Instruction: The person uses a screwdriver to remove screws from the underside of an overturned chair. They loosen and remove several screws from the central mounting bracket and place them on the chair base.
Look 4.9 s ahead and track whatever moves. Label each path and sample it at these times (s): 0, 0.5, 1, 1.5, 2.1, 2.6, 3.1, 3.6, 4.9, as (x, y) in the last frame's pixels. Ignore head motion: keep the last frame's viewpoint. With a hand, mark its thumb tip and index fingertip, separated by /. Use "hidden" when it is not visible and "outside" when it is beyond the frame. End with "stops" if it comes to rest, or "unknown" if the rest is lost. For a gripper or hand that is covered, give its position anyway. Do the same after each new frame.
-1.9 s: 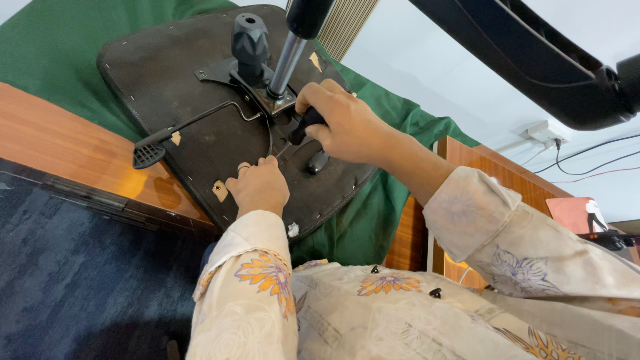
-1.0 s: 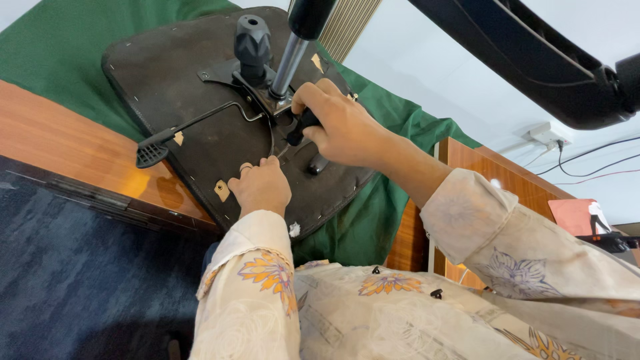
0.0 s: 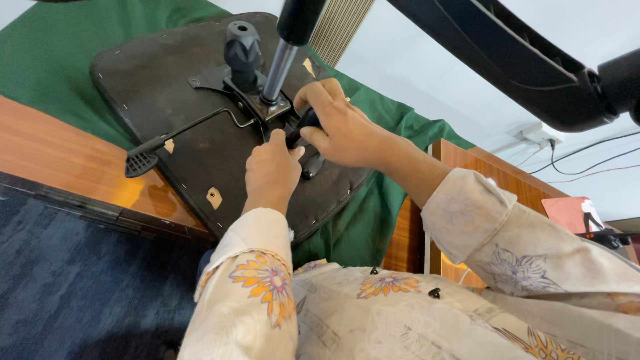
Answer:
left hand: (301, 147)/(283, 147) (309, 136)/(293, 131) (308, 137)/(295, 123) (310, 135)/(298, 131) (310, 139)/(302, 135) (309, 139)/(301, 134) (307, 140)/(300, 131) (293, 164)/(287, 146) (281, 171)/(282, 153)
right hand: (308, 136)/(302, 108) (296, 125)/(303, 105) (308, 134)/(296, 115) (303, 133)/(300, 109) (302, 130)/(308, 112) (305, 133)/(301, 113) (309, 135)/(303, 109) (305, 126)/(316, 106) (304, 133)/(313, 108)

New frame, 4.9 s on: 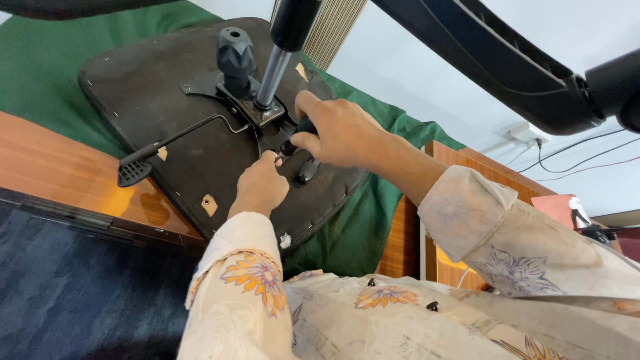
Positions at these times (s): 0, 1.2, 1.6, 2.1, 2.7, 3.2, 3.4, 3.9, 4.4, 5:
right hand: (297, 141)/(305, 117) (306, 149)/(293, 124) (300, 148)/(296, 125) (299, 149)/(295, 123) (299, 149)/(289, 127) stops

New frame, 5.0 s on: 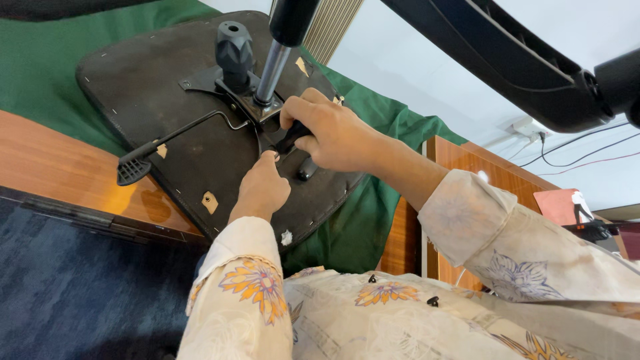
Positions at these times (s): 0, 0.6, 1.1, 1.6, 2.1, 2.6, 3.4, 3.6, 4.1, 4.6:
right hand: (301, 148)/(290, 125) (300, 146)/(286, 118) (301, 145)/(287, 115) (302, 145)/(286, 117) (296, 142)/(298, 116) (304, 147)/(294, 118) (295, 143)/(293, 118) (302, 142)/(288, 117) (291, 137)/(290, 114) (299, 140)/(289, 111)

